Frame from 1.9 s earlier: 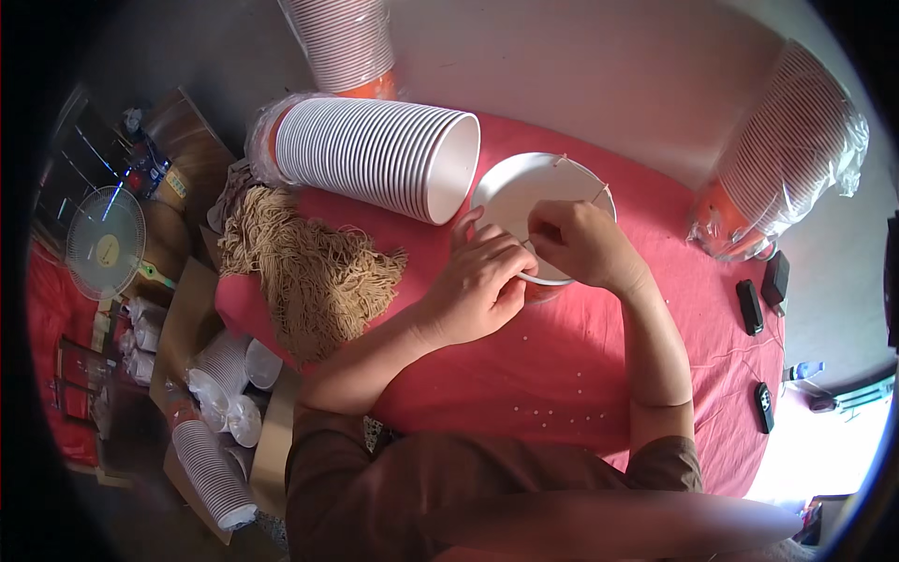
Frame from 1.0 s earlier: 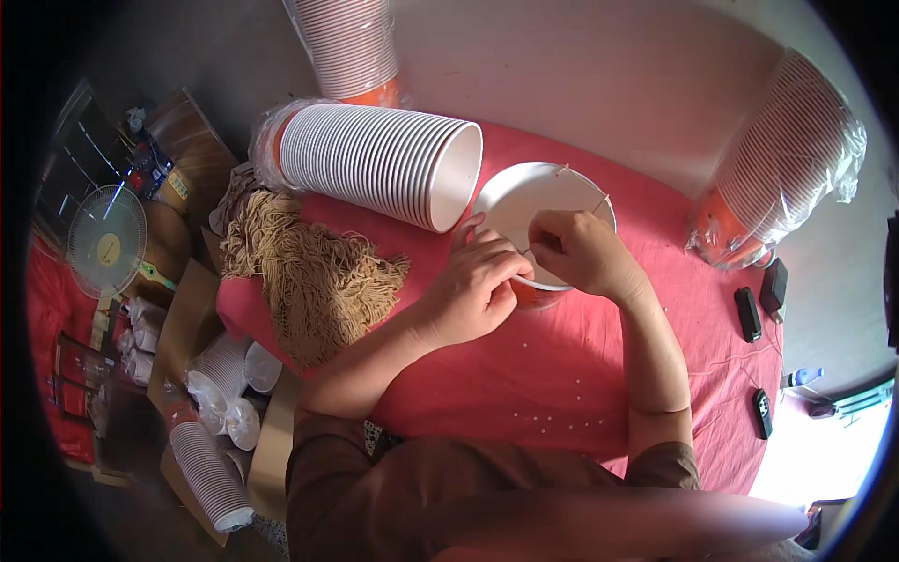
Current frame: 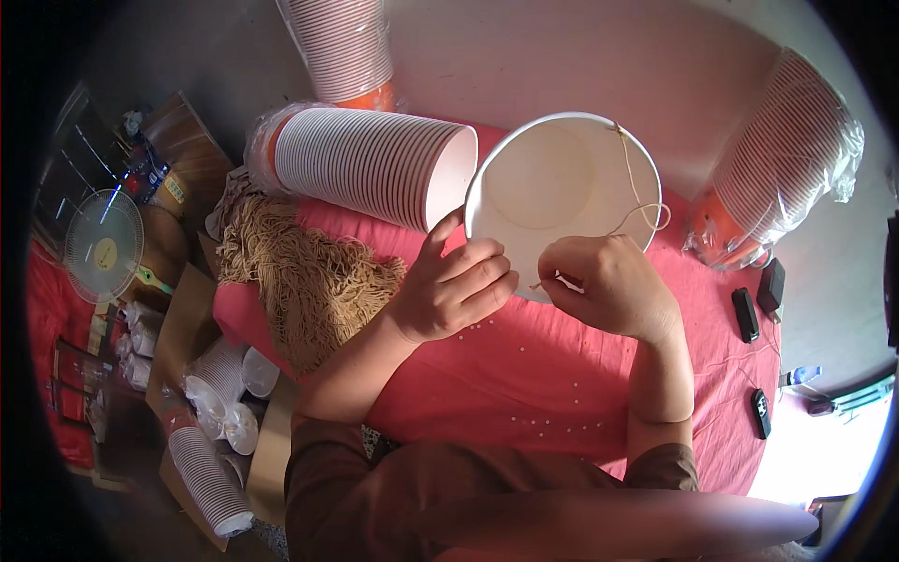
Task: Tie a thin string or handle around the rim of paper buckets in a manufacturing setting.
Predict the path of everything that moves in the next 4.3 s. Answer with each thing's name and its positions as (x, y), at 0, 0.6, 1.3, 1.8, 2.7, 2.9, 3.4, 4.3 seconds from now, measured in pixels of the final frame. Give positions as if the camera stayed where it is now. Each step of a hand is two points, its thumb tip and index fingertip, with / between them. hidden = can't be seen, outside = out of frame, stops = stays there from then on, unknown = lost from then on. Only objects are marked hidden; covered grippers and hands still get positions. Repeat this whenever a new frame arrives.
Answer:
orange paper bucket with white interior: (562, 205) (564, 207) (563, 205) (563, 206) (558, 209) (557, 214) (553, 226) (554, 231)
thin tan string: (646, 209) (613, 206) (598, 202) (601, 201) (582, 200) (578, 206) (572, 220) (534, 255)
left hand: (504, 288)/(508, 279) (505, 291)/(507, 287) (507, 290)/(508, 286) (506, 291)/(507, 287) (505, 278)/(509, 275) (499, 268)/(507, 258) (507, 274)/(497, 261) (472, 217)/(476, 219)
right hand: (557, 280)/(557, 276) (555, 289)/(562, 283) (552, 285)/(561, 281) (557, 288)/(557, 284) (544, 288)/(540, 281) (539, 301)/(531, 286) (530, 280)/(527, 266) (552, 237)/(552, 218)

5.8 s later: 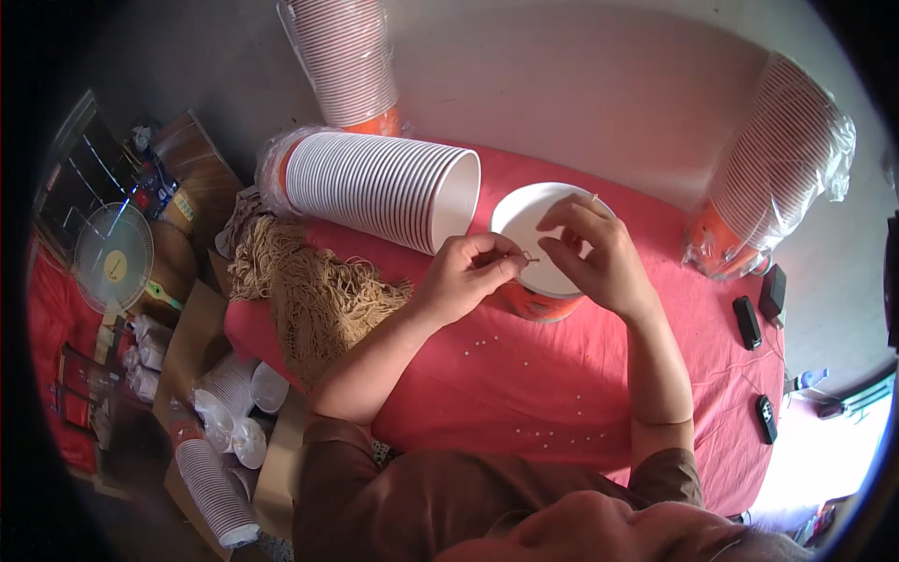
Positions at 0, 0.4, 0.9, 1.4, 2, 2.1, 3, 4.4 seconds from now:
thin tan string: (532, 259) (532, 253) (527, 261) (527, 262) (524, 257) (524, 257) (512, 261) (526, 247)
left hand: (520, 260)/(524, 260) (518, 260)/(524, 260) (515, 261)/(519, 257) (520, 269)/(523, 265) (514, 266)/(514, 259) (515, 266)/(514, 258) (500, 256)/(504, 255) (503, 251)/(504, 250)
right hand: (551, 244)/(550, 228) (547, 254)/(547, 247) (539, 261)/(540, 253) (533, 263)/(537, 255) (529, 255)/(528, 265) (528, 255)/(527, 266) (520, 270)/(525, 254) (541, 248)/(547, 243)

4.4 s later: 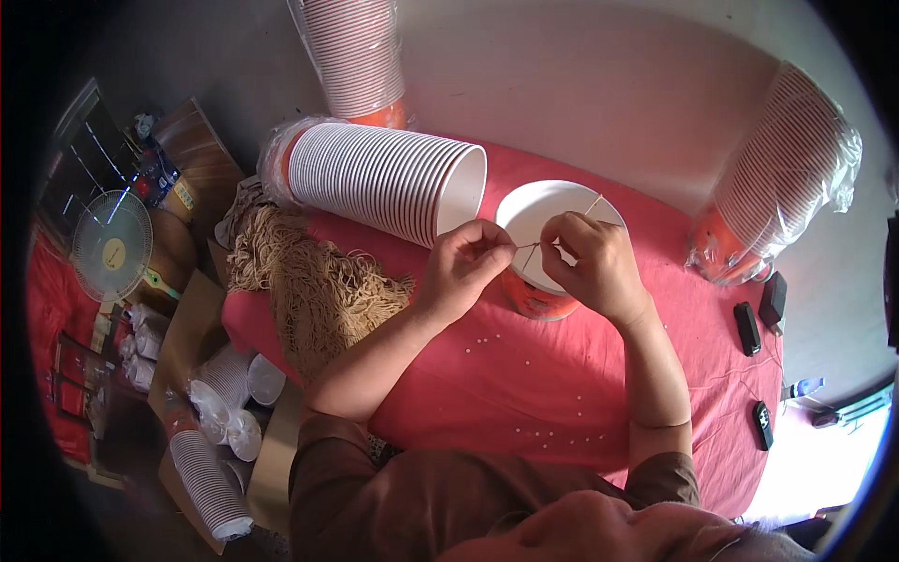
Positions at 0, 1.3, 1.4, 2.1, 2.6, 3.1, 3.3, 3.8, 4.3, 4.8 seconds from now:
orange paper bucket with white interior: (558, 247) (560, 249) (562, 250) (566, 248) (563, 250) (569, 277) (639, 222) (656, 223) (648, 236) (642, 238)
thin tan string: (534, 246) (562, 236) (565, 236) (573, 234) (614, 183) hidden hidden hidden hidden hidden
left hand: (510, 250)/(511, 249) (515, 271)/(509, 264) (514, 272)/(509, 265) (507, 278)/(513, 259) (491, 241)/(486, 230) (476, 217)/(485, 216) (492, 265)/(493, 246) (490, 302)/(489, 293) (489, 310)/(488, 301) (465, 270)/(462, 254)
right hand: (548, 247)/(555, 242) (611, 218)/(618, 214) (614, 214)/(622, 211) (629, 206)/(635, 205) (618, 231)/(638, 220) (608, 251)/(607, 218) (676, 175)/(674, 176) (702, 190)/(698, 205) (691, 206)/(688, 222) (574, 223)/(574, 210)

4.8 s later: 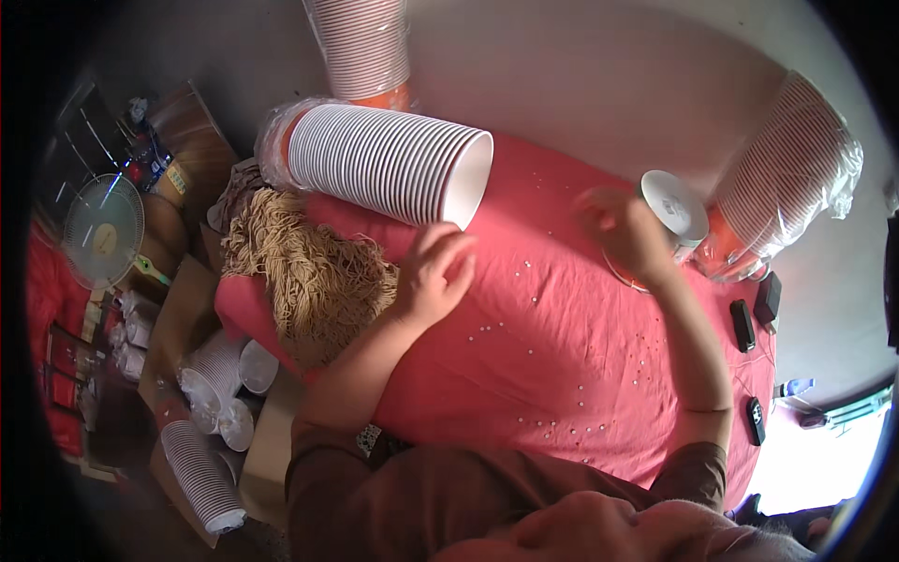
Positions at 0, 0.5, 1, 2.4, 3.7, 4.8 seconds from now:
orange paper bucket with white interior: (468, 180) (470, 179) (489, 185) (554, 262) stops
left hand: (473, 256)/(471, 240) (450, 240)/(441, 180) (439, 234)/(435, 182) (434, 234)/(437, 223) (420, 212)/(435, 183) (377, 263)/(376, 257)
right hand: (584, 213)/(584, 201) (447, 195)/(448, 213) (513, 236)/(518, 233) (543, 333)/(542, 318) (544, 328)/(539, 311) (541, 328)/(537, 311)

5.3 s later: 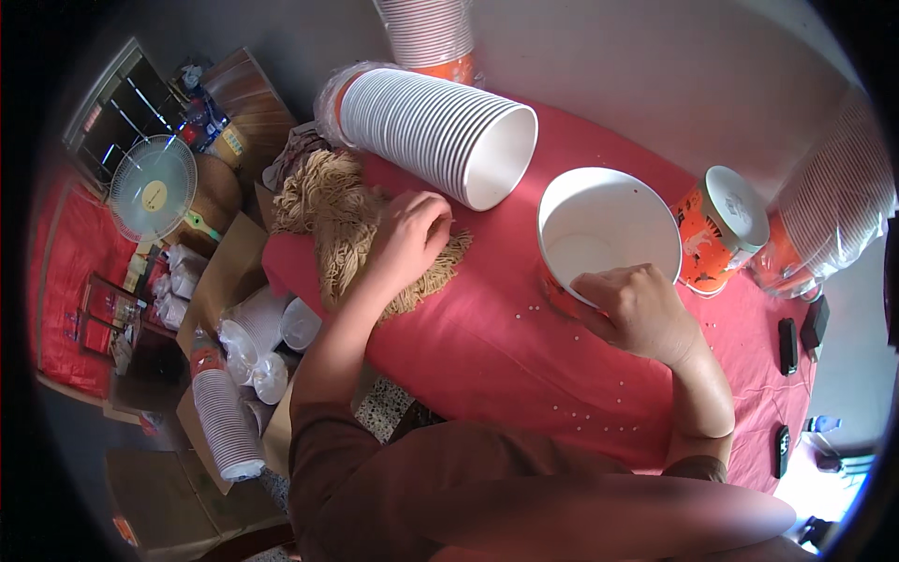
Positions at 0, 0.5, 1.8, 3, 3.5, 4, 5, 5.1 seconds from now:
orange paper bucket with white interior: (608, 244) (619, 226) stops
thin tan string: hidden (563, 262) (573, 247) (599, 247) (583, 250) (574, 240) (589, 230) (585, 228)
left hand: (445, 226)/(443, 221) (553, 271)/(554, 260) (570, 263)/(557, 240) (521, 262)/(543, 255) (527, 240)/(532, 228) (555, 189)/(563, 181) (576, 226)/(578, 224) (567, 220)/(572, 219)
right hand: (585, 308)/(586, 294) (594, 276)/(607, 262) (592, 245)/(592, 240) (694, 271)/(684, 265) (611, 263)/(617, 264) (612, 249)/(609, 245) (617, 238)/(606, 230) (618, 243)/(607, 240)

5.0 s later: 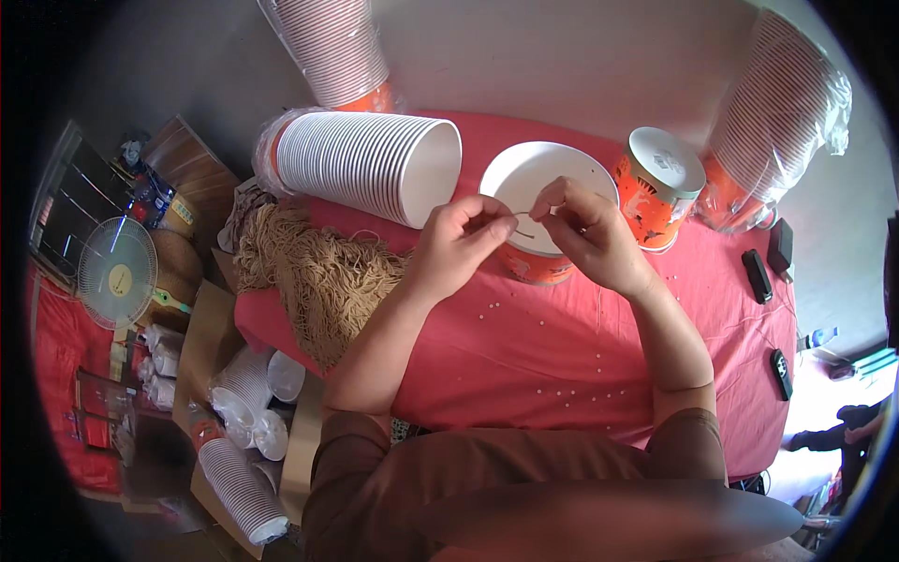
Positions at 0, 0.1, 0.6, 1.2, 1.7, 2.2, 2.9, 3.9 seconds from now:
thin tan string: (523, 222) (519, 221) (510, 220) (517, 235) (519, 243) (519, 239) (508, 242) (511, 235)
left hand: (510, 222)/(512, 219) (500, 219)/(506, 217) (494, 219)/(498, 222) (500, 231)/(504, 229) (507, 241)/(510, 237) (512, 250)/(512, 242) (497, 237)/(501, 236) (500, 236)/(500, 231)
right hand: (551, 222)/(538, 218) (553, 227)/(540, 227) (529, 243)/(529, 228) (544, 234)/(543, 225) (529, 243)/(531, 231) (529, 245)/(533, 241) (520, 255)/(524, 239) (530, 243)/(536, 234)

